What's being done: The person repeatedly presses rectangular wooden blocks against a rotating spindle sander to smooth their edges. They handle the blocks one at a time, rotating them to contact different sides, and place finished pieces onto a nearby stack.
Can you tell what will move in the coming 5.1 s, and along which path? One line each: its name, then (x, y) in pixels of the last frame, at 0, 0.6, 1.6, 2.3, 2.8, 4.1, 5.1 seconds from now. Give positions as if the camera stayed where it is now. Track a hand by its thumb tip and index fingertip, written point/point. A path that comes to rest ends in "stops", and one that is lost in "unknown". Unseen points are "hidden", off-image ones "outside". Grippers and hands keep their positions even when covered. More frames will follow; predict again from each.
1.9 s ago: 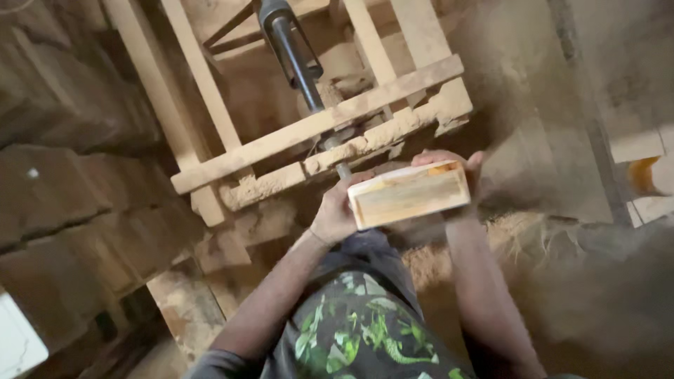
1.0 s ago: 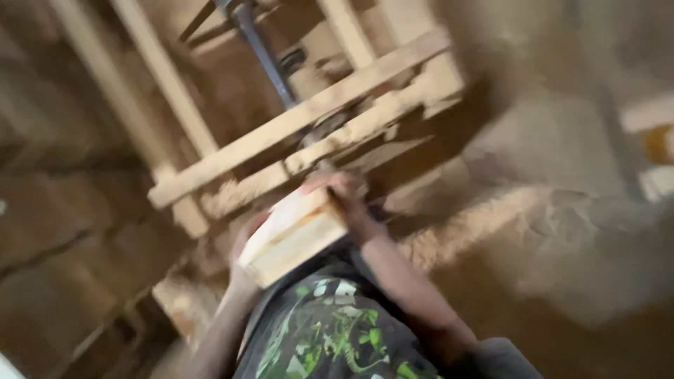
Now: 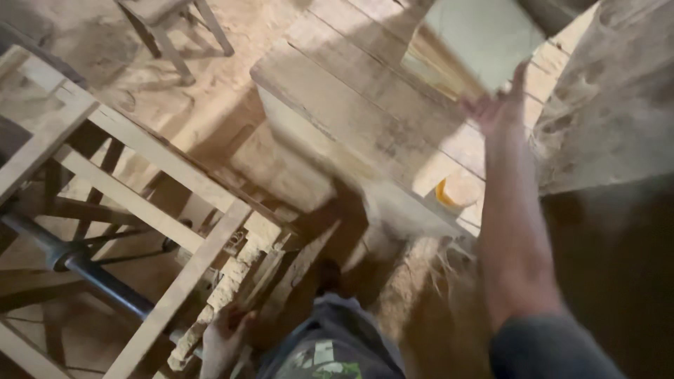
white-faced wooden block: hidden outside outside (248, 376) (249, 374) (251, 355) outside
left hand: (250, 317)/(241, 303) outside outside outside/(219, 368) outside/(232, 359) (254, 367)/(228, 338) outside
right hand: (522, 71)/(495, 81) (135, 326)/(136, 321) outside (292, 276)/(273, 304) (300, 289)/(277, 307) (295, 265)/(274, 288) (258, 303)/(230, 348)

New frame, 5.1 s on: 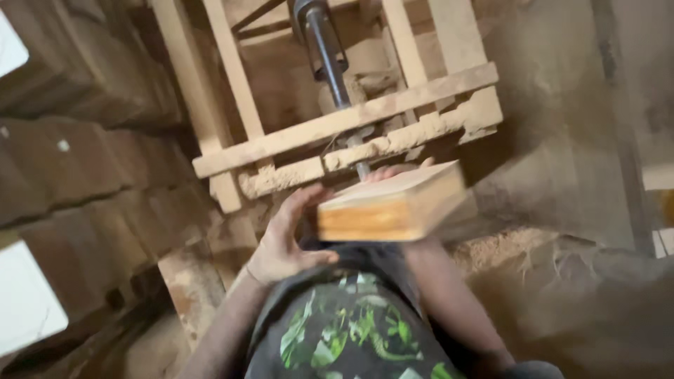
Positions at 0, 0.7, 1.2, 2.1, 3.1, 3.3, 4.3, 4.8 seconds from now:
white-faced wooden block: (392, 203) (415, 194) (337, 218) (395, 220) (322, 224) (422, 211) (539, 164) outside
left hand: (326, 256)/(309, 197) (376, 207)/(365, 176) (321, 238)/(306, 200) (343, 292)/(314, 192) (316, 232)/(304, 198) (379, 217)/(372, 185) (477, 186)/(469, 163) (387, 196)/(378, 182)
right hand: (424, 163)/(387, 178) (506, 154)/(450, 163) (407, 187)/(376, 193) (463, 174)/(427, 185) (380, 174)/(345, 189) (447, 171)/(405, 182) (555, 207)/(545, 195) outside

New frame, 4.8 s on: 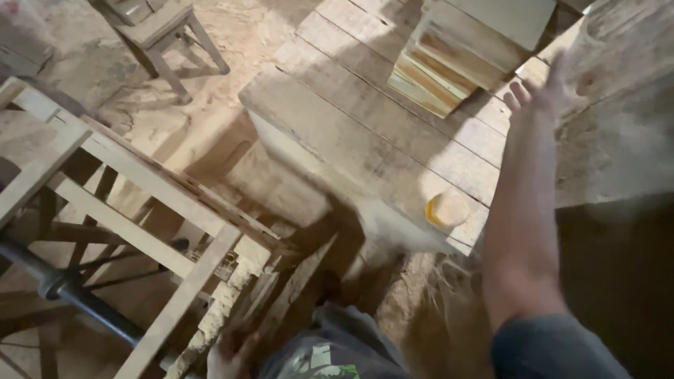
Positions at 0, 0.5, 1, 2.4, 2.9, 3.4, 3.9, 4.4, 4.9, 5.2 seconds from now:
glossy white-faced wooden block: outside outside outside (317, 326) (317, 329) outside (294, 316) (278, 359) (293, 376) (289, 328)
left hand: (255, 335)/(245, 322) outside outside outside/(255, 352) outside/(252, 358) outside outside/(231, 364) outside/(233, 362) outside/(243, 371) outside
right hand: (562, 64)/(546, 81) (264, 277)/(261, 273) outside (345, 268)/(314, 292) (317, 298)/(300, 315) (276, 303)/(253, 335) (318, 274)/(275, 289) (277, 313)/(264, 328) (277, 321)/(259, 343) (270, 301)/(245, 339)

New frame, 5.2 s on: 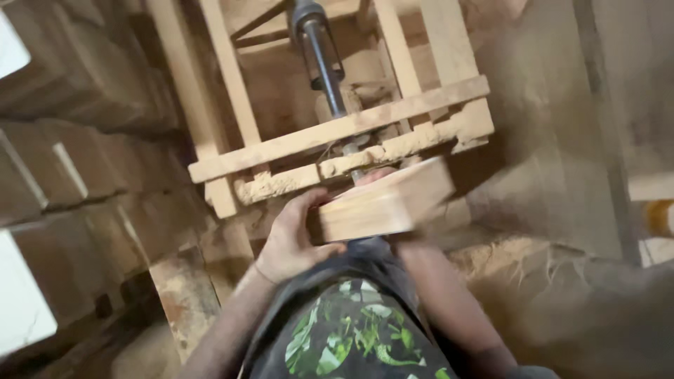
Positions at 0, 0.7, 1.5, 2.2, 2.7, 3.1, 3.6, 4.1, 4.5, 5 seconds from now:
glossy white-faced wooden block: (381, 203) (415, 206) (402, 212) (372, 225) (414, 200) (359, 209) (330, 217) (580, 170) outside hidden
left hand: (329, 250)/(312, 192) (378, 226)/(369, 187) (351, 234)/(343, 200) (339, 245)/(342, 187) (373, 206)/(368, 175) (321, 194)/(330, 188) (325, 225)/(322, 200) (496, 199)/(491, 183) (440, 176)/(434, 165) (148, 234)/(105, 228)
right hand: (412, 164)/(377, 178) (510, 168)/(454, 172) (469, 186)/(435, 189) (426, 175)/(390, 182) (445, 162)/(423, 166) (367, 184)/(357, 184) (384, 174)/(374, 174) (568, 215)/(580, 208) outside (356, 158)/(338, 163)

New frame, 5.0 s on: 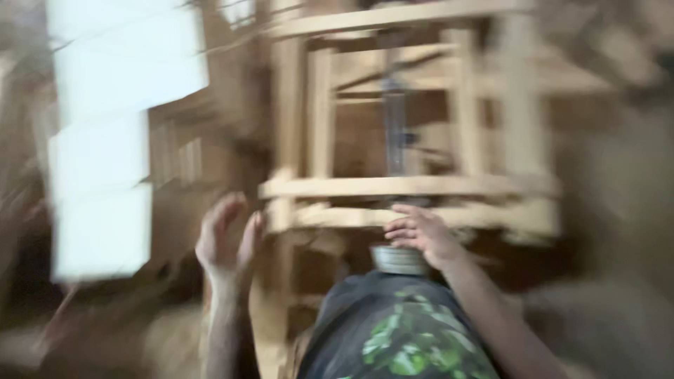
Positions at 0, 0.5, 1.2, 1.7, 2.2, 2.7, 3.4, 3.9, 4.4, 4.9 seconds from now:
white-faced wooden block: (102, 234) (151, 250) (526, 288) (394, 269) (401, 273) (492, 273) (416, 278) (409, 269) (498, 295) (494, 281)
left hand: (255, 219)/(232, 204) (117, 253)/(113, 270) (465, 293)/(464, 255) (380, 280)/(376, 250) (378, 286)/(370, 251) (481, 284)/(480, 241) (388, 246)/(406, 250) (385, 282)/(381, 248) (454, 305)/(455, 260) (447, 286)/(448, 256)
right hand: (416, 213)/(398, 213) (197, 240)/(205, 237) (637, 292)/(555, 258) (461, 248)/(431, 250) (458, 253)/(433, 251) (571, 273)/(526, 265) (482, 258)/(446, 254) (464, 249)/(426, 247) (566, 278)/(529, 269) (564, 278)/(521, 267)

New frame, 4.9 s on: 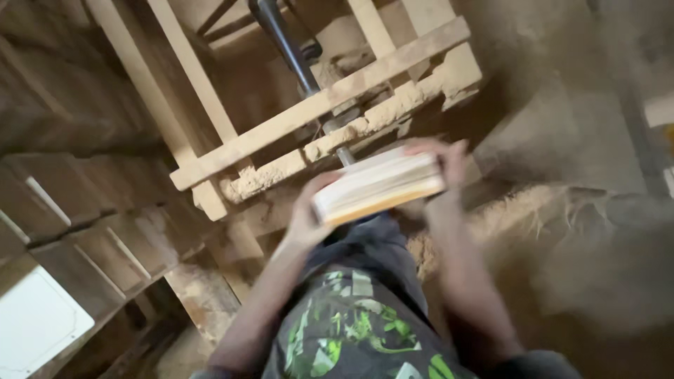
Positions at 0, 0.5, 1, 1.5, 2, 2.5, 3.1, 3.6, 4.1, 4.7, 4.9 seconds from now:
white-faced wooden block: (378, 187) (355, 212) (349, 215) (389, 191) (337, 224) (281, 248) (600, 102) outside hidden hidden hidden
dusty yellow lump: (628, 133) (628, 133) (628, 133) (628, 133) (628, 133) (628, 133) (628, 133) (628, 133) outside (634, 195) (489, 187)
left hand: (335, 218)/(327, 186) (311, 233)/(301, 208) (296, 300)/(243, 213) (351, 213)/(344, 182) (291, 214)/(306, 204) (290, 265)/(275, 232) (458, 166)/(447, 145) (381, 163)/(370, 148) (327, 180)/(316, 167) (271, 246)/(261, 234) (268, 265)/(260, 257)
right hand: (435, 152)/(399, 159) (396, 165)/(372, 178) (395, 161)/(374, 169) (467, 157)/(416, 156) (350, 193)/(332, 194) (342, 178)/(327, 183) (641, 164)/(631, 147) outside (624, 138)/(657, 128) (567, 192)/(527, 167) (485, 182)/(462, 171)

